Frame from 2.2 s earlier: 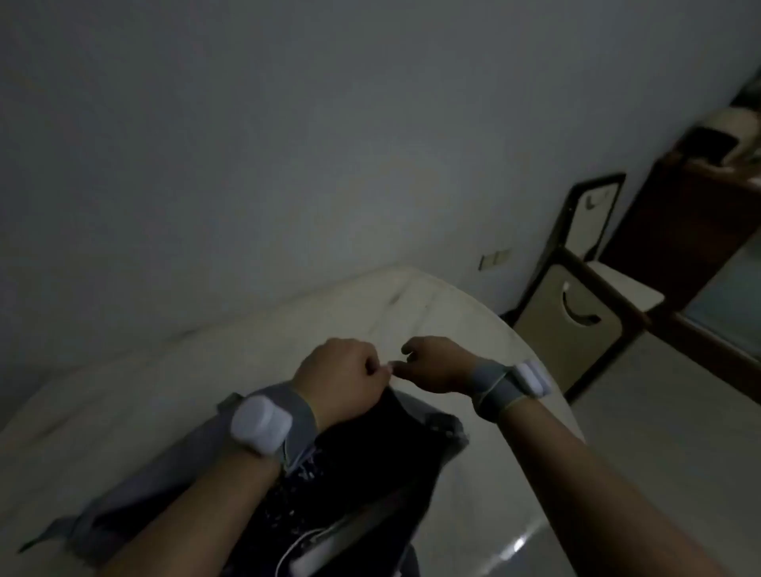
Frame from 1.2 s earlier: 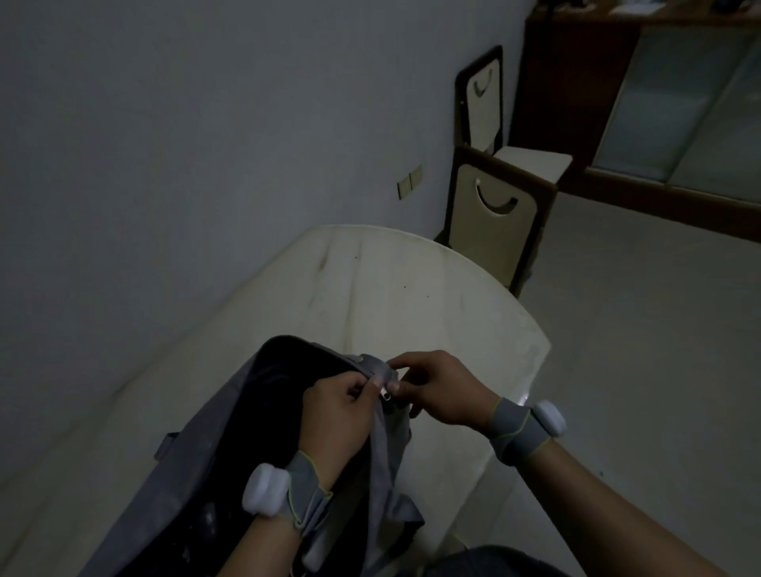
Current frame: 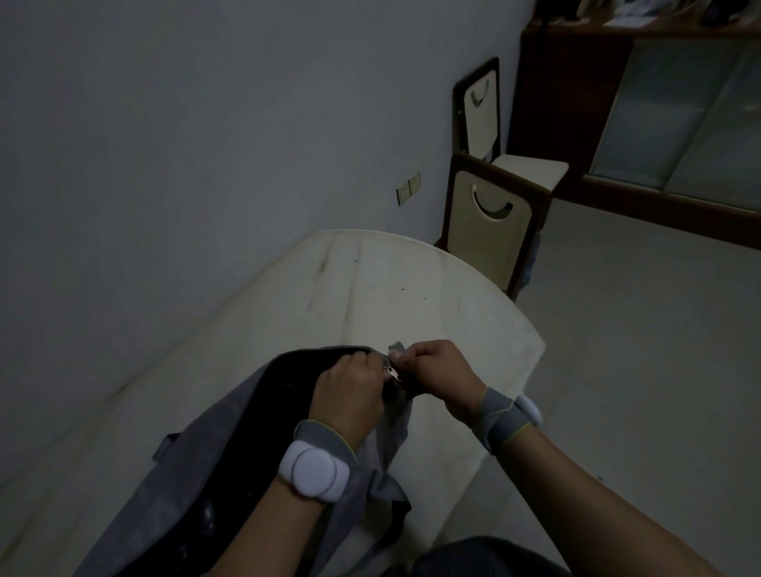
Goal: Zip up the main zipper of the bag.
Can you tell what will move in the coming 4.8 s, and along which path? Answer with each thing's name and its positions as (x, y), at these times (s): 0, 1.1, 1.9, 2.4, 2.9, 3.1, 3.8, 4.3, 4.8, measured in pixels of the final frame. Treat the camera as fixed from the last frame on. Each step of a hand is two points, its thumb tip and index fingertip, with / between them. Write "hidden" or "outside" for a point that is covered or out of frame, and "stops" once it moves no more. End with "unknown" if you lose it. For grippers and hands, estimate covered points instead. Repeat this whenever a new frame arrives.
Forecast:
gray fabric duffel bag: (262, 470) (252, 474) (221, 511) (202, 509) (241, 489) (224, 491) (225, 495) (233, 491) (247, 473)
left hand: (371, 396)/(372, 383) (384, 371)/(368, 388) (353, 372)/(341, 397) (281, 408)/(275, 438) (205, 440)/(198, 476) (151, 476)/(145, 511) (150, 474)/(159, 495) (39, 565)/outside (32, 562)/(30, 568)
right hand: (392, 353)/(398, 373) (386, 374)/(391, 385) (387, 348)/(395, 360) (309, 385)/(304, 379) (307, 366)/(303, 369) (262, 394)/(254, 387) (205, 459)/(215, 457) (213, 438)/(209, 437) (211, 407)/(211, 403)

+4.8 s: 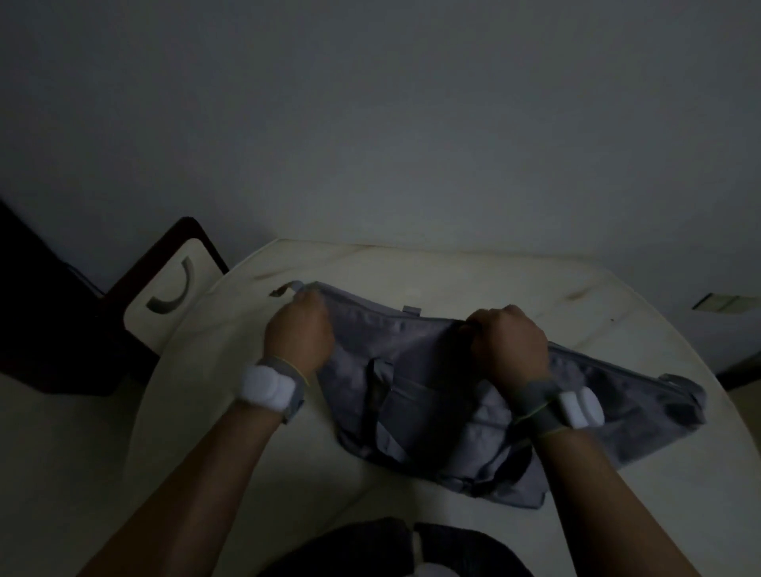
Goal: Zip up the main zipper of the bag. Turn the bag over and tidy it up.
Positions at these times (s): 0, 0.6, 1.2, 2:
gray fabric duffel bag: (452, 399) (454, 393) (456, 397) (453, 433)
left hand: (319, 310)/(313, 311) (416, 425)/(419, 411) (409, 447)/(405, 436) (435, 341)/(413, 359)
right hand: (471, 329)/(468, 325) (474, 339)/(472, 329) (442, 448)/(454, 450) (473, 353)/(482, 364)

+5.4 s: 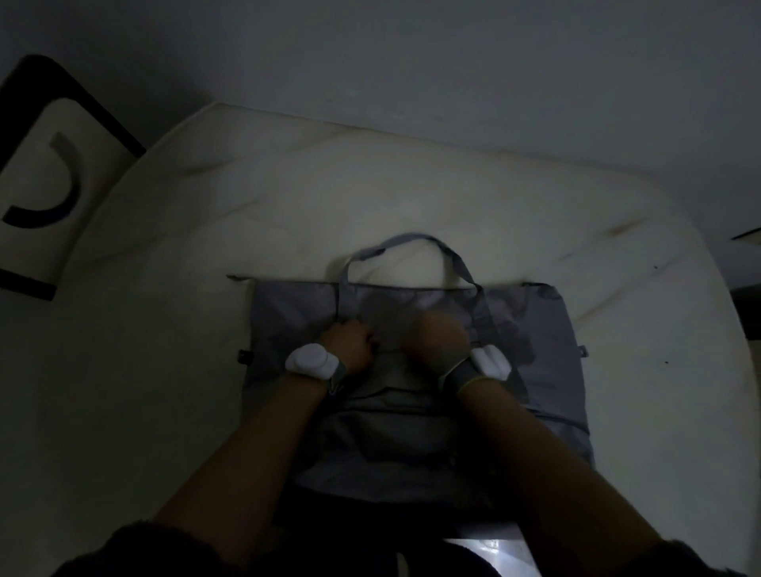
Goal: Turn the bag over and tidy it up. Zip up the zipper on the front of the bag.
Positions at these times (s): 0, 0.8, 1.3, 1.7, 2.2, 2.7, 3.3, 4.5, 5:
gray fabric duffel bag: (410, 393) (421, 440) (421, 460) (424, 476) (433, 499) (407, 489) (415, 459) (401, 460) (402, 466)
left hand: (375, 341)/(370, 344) (405, 459)/(398, 417) (387, 539)/(378, 545) (401, 572)/(396, 548) (417, 529)/(416, 525) (358, 435)/(352, 436) (398, 446)/(389, 432) (375, 442)/(368, 447) (378, 438)/(371, 441)
right hand: (405, 330)/(415, 323) (471, 429)/(481, 413) (445, 503)/(459, 502) (453, 547)/(466, 540) outside/(486, 533) (530, 511)/(559, 537) (533, 457)/(550, 454) (391, 458)/(407, 446) (391, 471)/(400, 443)

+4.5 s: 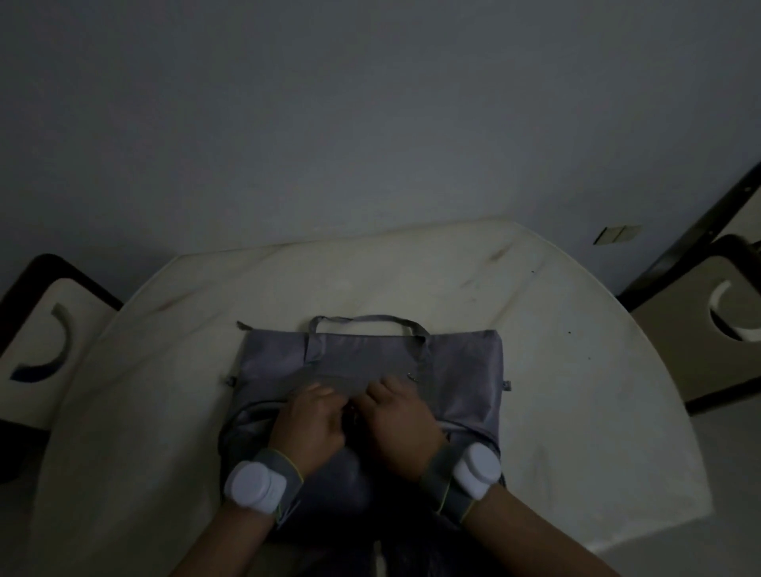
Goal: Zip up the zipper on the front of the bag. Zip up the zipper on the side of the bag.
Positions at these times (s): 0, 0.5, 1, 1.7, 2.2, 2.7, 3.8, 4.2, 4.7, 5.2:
gray fabric duffel bag: (363, 428) (363, 429) (362, 431) (369, 436) (379, 439) (383, 431) (444, 333) (440, 356) (429, 358) (431, 360)
left hand: (340, 420)/(336, 427) (339, 412)/(338, 423) (353, 410)/(357, 406) (330, 429)/(343, 422) (417, 421)/(402, 419) (487, 468)/(476, 445) (390, 289)/(351, 299) (411, 398)/(401, 350) (386, 348)/(355, 358) (471, 374)/(445, 333)
right hand: (353, 426)/(365, 417) (352, 428)/(357, 413) (362, 406)/(371, 416) (434, 412)/(447, 433) (495, 435)/(500, 458) (502, 452)/(501, 472) (415, 275)/(418, 259) (409, 403)/(415, 372) (512, 364)/(513, 355) (475, 319)/(471, 309)

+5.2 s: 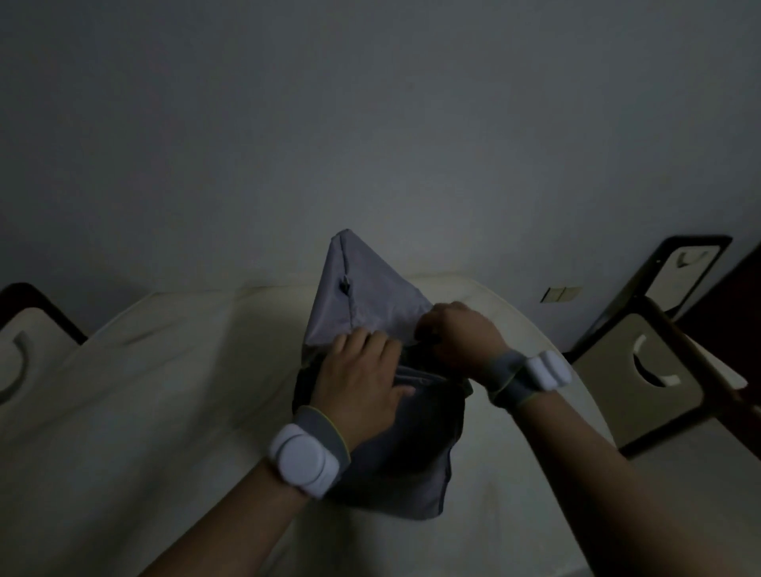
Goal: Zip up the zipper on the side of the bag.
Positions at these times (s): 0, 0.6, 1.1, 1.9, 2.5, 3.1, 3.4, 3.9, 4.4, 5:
gray fabric duffel bag: (383, 381) (390, 380) (375, 382) (381, 375) (373, 380) (325, 386) (322, 385) (308, 382) (312, 383) (306, 391)
left hand: (414, 389)/(394, 356) (388, 389)/(386, 373) (349, 378)/(329, 354) (301, 362)/(306, 358) (308, 380)/(302, 377) (332, 368)/(339, 357) (325, 359)/(321, 356) (284, 358)/(279, 355) (294, 360)/(290, 359) (270, 357)/(266, 354)
right hand: (421, 348)/(418, 340) (403, 416)/(405, 336) (429, 373)/(425, 363) (326, 376)/(330, 375) (347, 346)/(360, 349) (362, 348)/(375, 358) (365, 346)/(374, 356) (284, 407)/(293, 383) (299, 415)/(318, 369) (324, 394)/(338, 390)

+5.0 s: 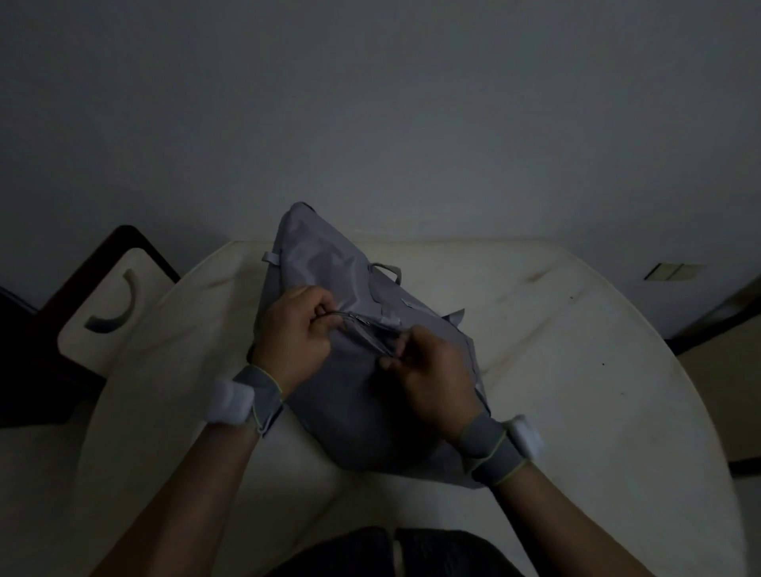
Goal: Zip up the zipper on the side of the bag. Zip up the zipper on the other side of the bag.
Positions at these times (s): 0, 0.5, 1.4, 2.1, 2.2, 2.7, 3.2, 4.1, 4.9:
gray fabric duffel bag: (366, 357) (368, 355) (349, 364) (373, 352) (374, 345) (381, 406) (385, 406) (398, 405) (394, 409)
left hand: (331, 318)/(327, 314) (342, 325)/(338, 321) (285, 323)/(266, 328) (393, 311)/(398, 312) (400, 289)/(404, 294) (353, 400)/(351, 406) (409, 412)/(400, 401) (416, 414)/(412, 410) (409, 418)/(410, 410)
right hand: (384, 362)/(400, 360) (373, 331)/(384, 353) (386, 353)/(400, 383) (432, 291)/(430, 309) (438, 262)/(438, 281) (414, 377)/(422, 391) (445, 430)/(457, 412) (505, 450)/(527, 454) (432, 411)/(441, 418)

